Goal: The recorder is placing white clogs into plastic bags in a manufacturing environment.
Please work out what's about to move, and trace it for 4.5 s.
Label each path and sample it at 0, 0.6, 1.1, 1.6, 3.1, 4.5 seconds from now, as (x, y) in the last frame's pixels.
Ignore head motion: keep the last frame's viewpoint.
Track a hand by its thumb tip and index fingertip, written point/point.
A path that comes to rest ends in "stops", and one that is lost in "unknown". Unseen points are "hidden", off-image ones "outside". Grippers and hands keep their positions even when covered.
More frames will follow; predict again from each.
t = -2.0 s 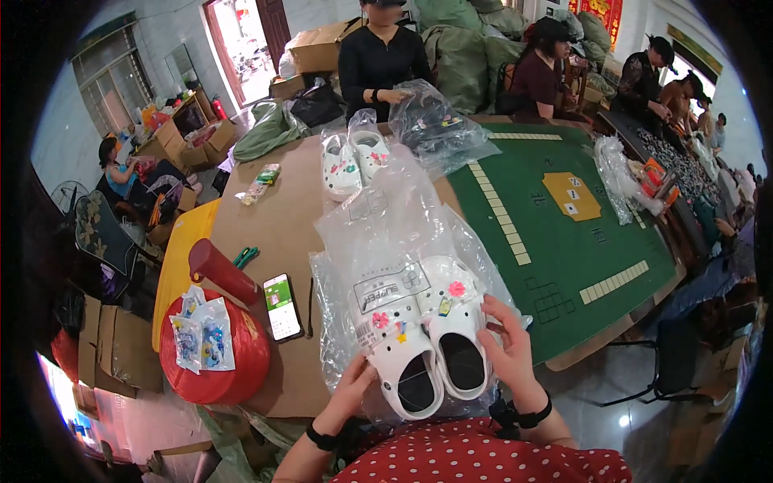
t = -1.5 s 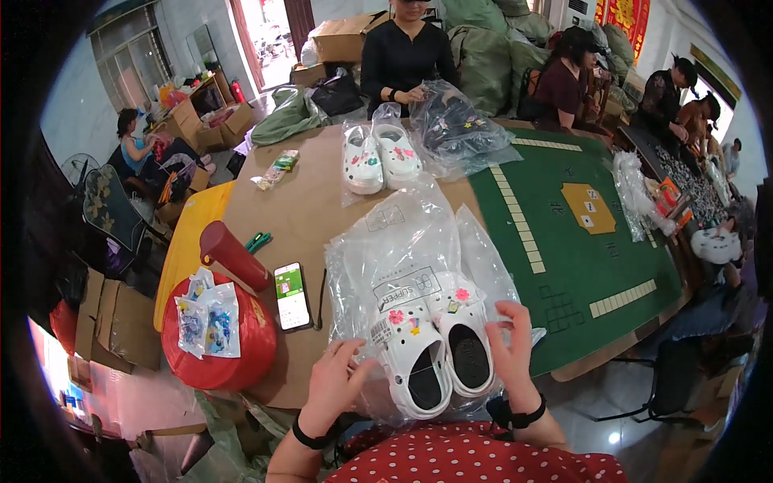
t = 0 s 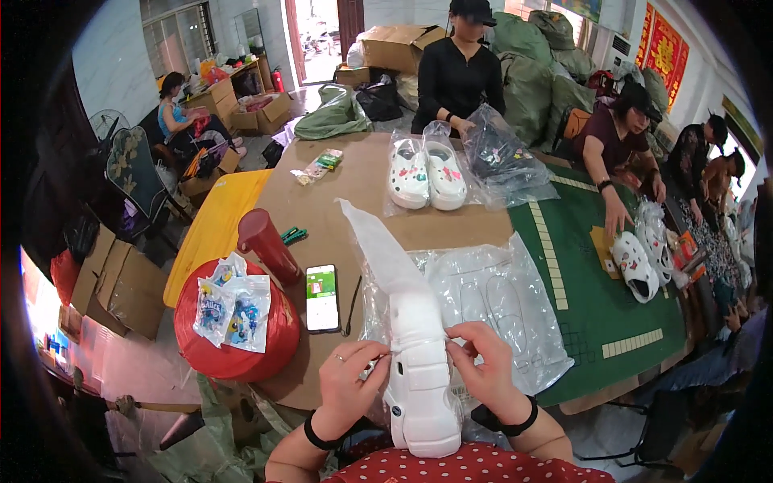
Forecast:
pair of white clogs with charms: (422, 377) (426, 377) (424, 378) (424, 376) (454, 363) (441, 367)
clear plastic bag with barcode label: (399, 287) (422, 282) (430, 296) (430, 313) (470, 306) (433, 312)
left hand: (384, 359)/(382, 351) (393, 377)/(393, 369) (399, 389)/(388, 381) (376, 394)/(377, 379) (406, 367)/(407, 337) (395, 408)/(403, 398)
right hand: (451, 348)/(452, 330) (446, 385)/(463, 366) (438, 393)/(457, 385) (446, 438)/(457, 409) (482, 345)/(482, 331) (476, 400)/(479, 396)

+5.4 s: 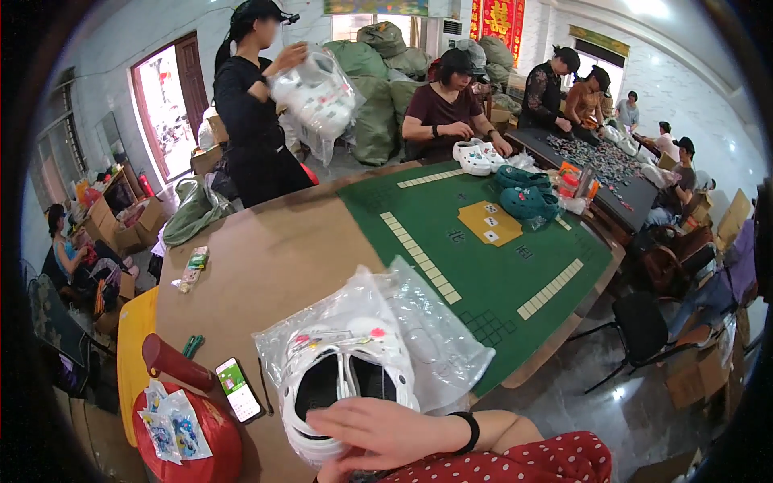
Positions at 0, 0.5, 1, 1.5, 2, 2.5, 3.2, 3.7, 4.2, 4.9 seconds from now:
pair of white clogs with charms: (347, 384) (359, 385) (358, 386) (350, 392) (360, 389) (362, 404) (342, 369) (332, 332) (338, 350) (355, 359)
clear plastic bag with barcode label: (338, 344) (347, 353) (349, 354) (339, 357) (343, 348) (344, 367) (358, 388) (350, 375) (341, 349) (354, 354)
left hand: (347, 444)/(332, 421) (348, 452)/(335, 422) (337, 443)/(316, 424) (304, 428)/(301, 417) (313, 433)/(305, 417) (312, 472)/(306, 466) (265, 381)/(268, 370) (252, 347)/(263, 338) (316, 408)/(297, 388) (360, 428)/(339, 404)
right hand: (350, 466)/(317, 415) (382, 436)/(374, 400) (404, 425)/(400, 385) (402, 393)/(402, 376) (410, 379)/(408, 369) (427, 418)/(420, 404) (402, 377)/(396, 346) (404, 325)/(386, 296) (403, 391)/(401, 355) (399, 405)/(396, 400)

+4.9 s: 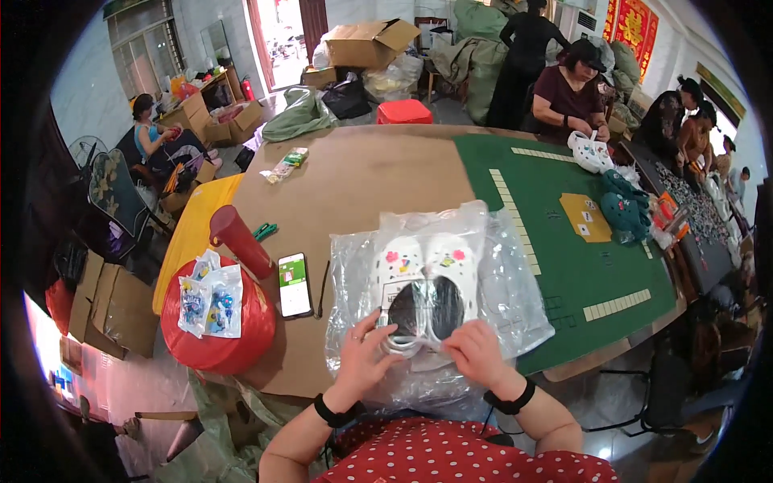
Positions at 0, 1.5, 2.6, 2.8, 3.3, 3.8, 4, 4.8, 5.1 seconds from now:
pair of white clogs with charms: (425, 290) (358, 267) (393, 285) (390, 289) (392, 283) (391, 277) (393, 275) (384, 277) (387, 279)
clear plastic bag with barcode label: (428, 284) (358, 278) (393, 294) (390, 300) (390, 294) stops
left hand: (399, 359)/(391, 328) (386, 347)/(309, 292) (397, 371)/(401, 341) (370, 365)/(360, 337) (344, 358)/(349, 346) (370, 357)/(373, 344) (361, 359)/(364, 345) (335, 351)/(324, 325) (339, 359)/(319, 326)
right hand: (448, 349)/(448, 343) (400, 291)/(398, 283) (451, 359)/(454, 341) (442, 344)/(440, 312) (433, 340)/(440, 318) (401, 346)/(400, 324) (399, 344)/(398, 320) (446, 324)/(461, 310) (468, 341)/(478, 330)

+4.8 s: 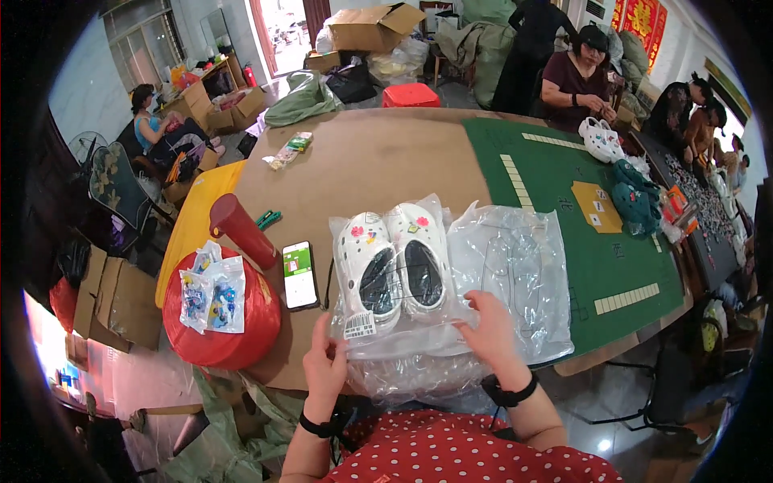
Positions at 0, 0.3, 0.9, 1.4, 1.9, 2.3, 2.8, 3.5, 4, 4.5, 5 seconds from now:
left hand: (342, 344)/(330, 317) (345, 351)/(325, 318) (482, 343)/(489, 321) (478, 336)/(482, 328) (479, 339)/(485, 325) (477, 341)/(484, 327) (459, 355)/(460, 337) (313, 313)/(281, 295) (309, 305)/(286, 293) stops
right hand: (457, 315)/(472, 301) (479, 332)/(489, 321) (490, 321)/(492, 312) (494, 323)/(494, 322) (494, 326)/(493, 334) (491, 328)/(489, 332) (494, 323)/(494, 327) (489, 326)/(488, 329) stops

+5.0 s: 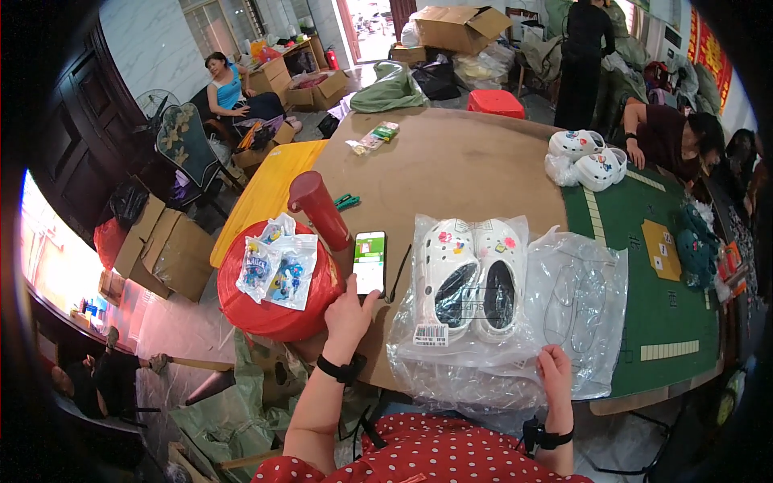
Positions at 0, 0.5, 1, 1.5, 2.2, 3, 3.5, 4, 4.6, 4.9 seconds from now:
left hand: (377, 292)/(354, 275) (393, 279)/(374, 260) (394, 280)/(376, 259) (442, 360)/(425, 311) (522, 373)/(533, 359) (526, 367)/(530, 356) (517, 367)/(528, 357) stops

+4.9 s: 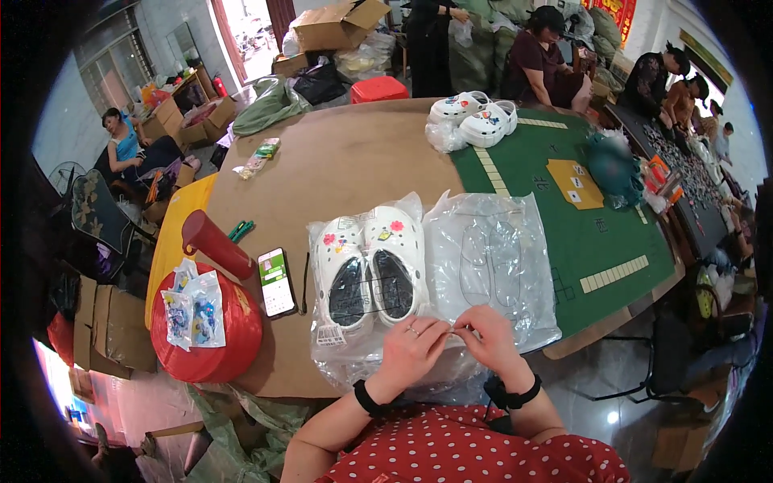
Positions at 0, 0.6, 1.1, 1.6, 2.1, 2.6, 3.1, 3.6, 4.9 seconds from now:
pair of white clogs with charms: (368, 268) (365, 265) (369, 263) (367, 265) (371, 268) (370, 266) (382, 271) (378, 270) (189, 461)
clear plastic bag with barcode label: (371, 279) (365, 276) (369, 275) (368, 276) (372, 281) (373, 276) (382, 280) (378, 278) (193, 461)
left hand: (444, 335)/(445, 326) (443, 336)/(443, 323) (452, 330)/(451, 315) (445, 335)/(445, 325) (435, 341)/(436, 331) (411, 344)/(415, 333) (335, 368)/(335, 362) (354, 321)/(346, 310) outside
right hand: (460, 331)/(461, 325) (455, 326)/(460, 323) (460, 323)/(464, 320) (455, 329)/(460, 323) (457, 334)/(460, 329) (457, 327)/(455, 322) (481, 309)/(481, 305) (448, 301)/(459, 281) (413, 318)/(406, 310)

